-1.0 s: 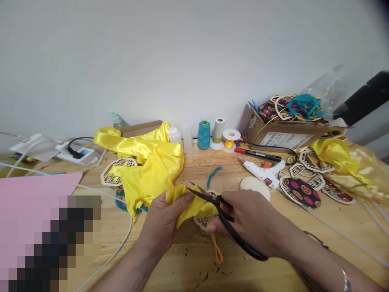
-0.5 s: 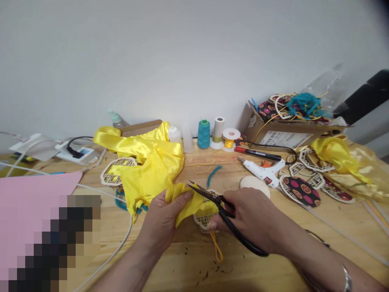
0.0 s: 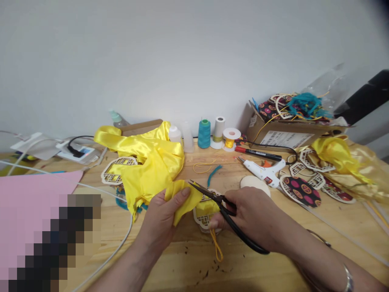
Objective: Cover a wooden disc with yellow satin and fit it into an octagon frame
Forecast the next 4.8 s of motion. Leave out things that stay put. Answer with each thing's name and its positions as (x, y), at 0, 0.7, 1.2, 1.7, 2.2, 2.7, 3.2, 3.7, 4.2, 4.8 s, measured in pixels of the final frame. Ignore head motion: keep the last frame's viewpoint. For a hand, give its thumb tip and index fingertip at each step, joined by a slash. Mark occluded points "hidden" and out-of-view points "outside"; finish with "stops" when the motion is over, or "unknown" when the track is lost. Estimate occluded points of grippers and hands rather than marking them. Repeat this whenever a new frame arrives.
black scissors: (227, 211) (226, 209) (227, 209) (261, 199) (278, 210) (304, 227) stops
small round piece of yellow satin: (185, 199) (183, 197) (183, 198) (180, 195) (180, 192) stops
wooden lattice ornament with yellow cord loop: (207, 213) (207, 213) (207, 213) (207, 213) (207, 213) (206, 212) (207, 211) (206, 212) (215, 195) (238, 172)
left hand: (194, 188)/(191, 186) (192, 187)/(188, 187) (192, 187)/(189, 188) (186, 184)/(184, 186) (180, 184)/(178, 184) (178, 183)/(177, 182) (177, 183)/(178, 182) (177, 183)/(178, 183) (178, 183)/(177, 183) (180, 188)/(180, 185)
right hand: (206, 218)/(235, 222) (208, 213)/(234, 220) (207, 213)/(231, 219) (253, 201)/(272, 205) unknown

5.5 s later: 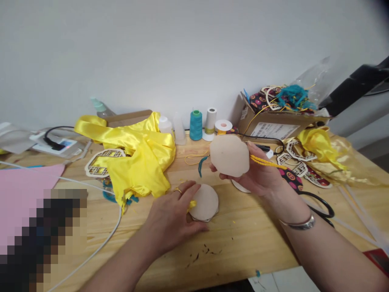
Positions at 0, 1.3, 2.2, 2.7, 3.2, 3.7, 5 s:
small round piece of yellow satin: (192, 204) (188, 205) (176, 194) stops
wooden lattice ornament with yellow cord loop: (230, 156) (239, 142) (214, 162) (197, 188) (196, 186) (197, 189) (196, 199)
plain wooden disc: (203, 202) (169, 174) stops
left hand: (202, 221)/(199, 186) (198, 214)/(197, 188) (190, 190)/(191, 185) (193, 189)/(192, 189) (190, 187)/(188, 192) (190, 189)/(192, 192) (192, 195)/(193, 196)
right hand: (239, 143)/(216, 142) (260, 130)/(232, 129) (213, 173)/(217, 143) (196, 205)/(198, 165) (195, 201)/(202, 161) (206, 176)/(208, 184) (207, 177)/(199, 184)

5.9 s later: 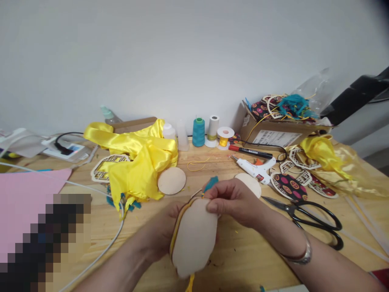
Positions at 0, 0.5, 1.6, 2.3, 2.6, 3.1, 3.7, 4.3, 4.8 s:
small round piece of yellow satin: (178, 205) (179, 206) (154, 194) (179, 203) (179, 202) (179, 201) (171, 191) (177, 194) (182, 197)
wooden lattice ornament with yellow cord loop: (194, 237) (208, 219) (176, 173) (204, 212) (203, 210) (203, 210) (200, 212) stops
thin wooden octagon frame: (202, 203) (202, 203) (204, 209) (230, 158) (228, 161) (225, 164) (206, 183) (218, 167) (213, 175)
left hand: (205, 212)/(208, 225) (200, 210)/(198, 206) (167, 174)/(163, 172) (198, 203)/(194, 206) (195, 202)/(194, 203) (191, 200)/(189, 196) (173, 185)/(178, 176) (178, 183)/(181, 178) (183, 184)/(187, 182)
right hand: (206, 209)/(209, 209) (210, 201)/(219, 205) (208, 236)/(198, 192) (225, 169)/(236, 145) (223, 172)/(231, 147) (220, 175)/(229, 149) (209, 200)/(205, 162) (218, 181)/(219, 155) (215, 178)/(215, 169)

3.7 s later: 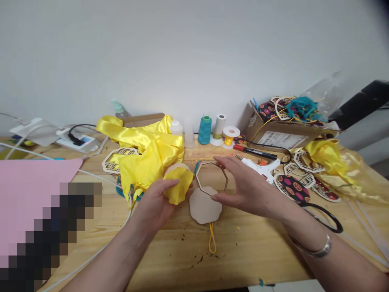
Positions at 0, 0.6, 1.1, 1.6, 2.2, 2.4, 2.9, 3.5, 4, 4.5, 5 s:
small round piece of yellow satin: (178, 184) (183, 188) (188, 191) (197, 197) (174, 206) (174, 205) (173, 208) (172, 212) (191, 214) (190, 219) (183, 208)
thin wooden octagon frame: (211, 178) (223, 165) (218, 172) stops
translucent glue bottle: (189, 135) (189, 135) (189, 135) (189, 135) (189, 135) (189, 135) (188, 130) (190, 131) (212, 188) (213, 191) (229, 163)
left hand: (181, 179)/(185, 170) (185, 177)/(187, 173) (190, 179)/(194, 177) (195, 183)/(195, 185) (182, 176)/(175, 196) (182, 176)/(175, 196) (182, 178)/(176, 198) (181, 178)/(175, 200) (209, 213)/(212, 197) (203, 211)/(204, 212) (188, 191)/(189, 203)
right hand: (214, 195)/(211, 159) (222, 178)/(225, 153) (220, 175)/(220, 167) (213, 186)/(217, 195) (224, 177)/(230, 186) (215, 153)/(214, 161) (186, 131)/(193, 119) (187, 120)/(193, 123) (209, 185)/(226, 190) (216, 196)/(204, 188) (213, 176)/(216, 172)

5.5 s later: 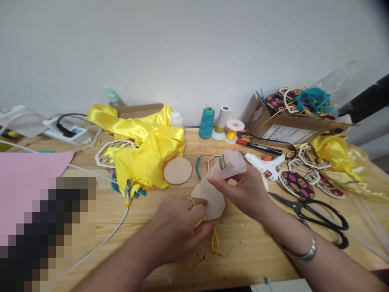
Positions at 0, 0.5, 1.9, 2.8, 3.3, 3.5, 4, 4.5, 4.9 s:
small round piece of yellow satin: hidden hidden hidden hidden hidden (180, 195) (188, 200) stops
translucent glue bottle: (226, 167) (222, 170) (221, 171) (232, 168) (235, 165) (233, 165) (219, 177) (223, 174) (218, 181)
right hand: (211, 178)/(217, 175) (208, 179)/(214, 176) (209, 181)/(216, 179) (223, 178)/(231, 179) (219, 177)/(228, 179) (216, 174)/(225, 176) (205, 189)/(215, 185) (208, 182)/(217, 179) (204, 192)/(213, 187)

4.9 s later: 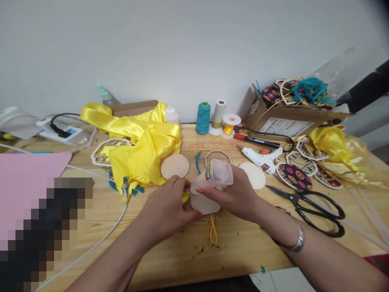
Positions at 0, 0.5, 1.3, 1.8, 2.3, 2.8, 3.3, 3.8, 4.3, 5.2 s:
small round piece of yellow satin: (185, 197) (185, 197) (186, 197) (186, 197) (175, 189) (183, 201) (185, 202) hidden hidden hidden
translucent glue bottle: (215, 176) (215, 176) (217, 173) (222, 166) (240, 152) (228, 165) (226, 166) (226, 166) (239, 166) (231, 187)
left hand: (196, 208)/(190, 189) (196, 207)/(190, 189) (197, 208)/(191, 189) (199, 208)/(191, 188) (191, 184)/(186, 179) (201, 211)/(193, 176) (203, 213)/(194, 174) (203, 211)/(198, 178) (203, 210)/(198, 179) (205, 211)/(200, 179)
right hand: (199, 187)/(209, 182) (200, 188)/(208, 184) (201, 186)/(211, 181) (207, 175)/(214, 173) (222, 163)/(235, 167) (212, 174)/(223, 172) (211, 177)/(219, 172) (212, 176)/(221, 172) (225, 178)/(233, 176) (219, 206)/(226, 199)

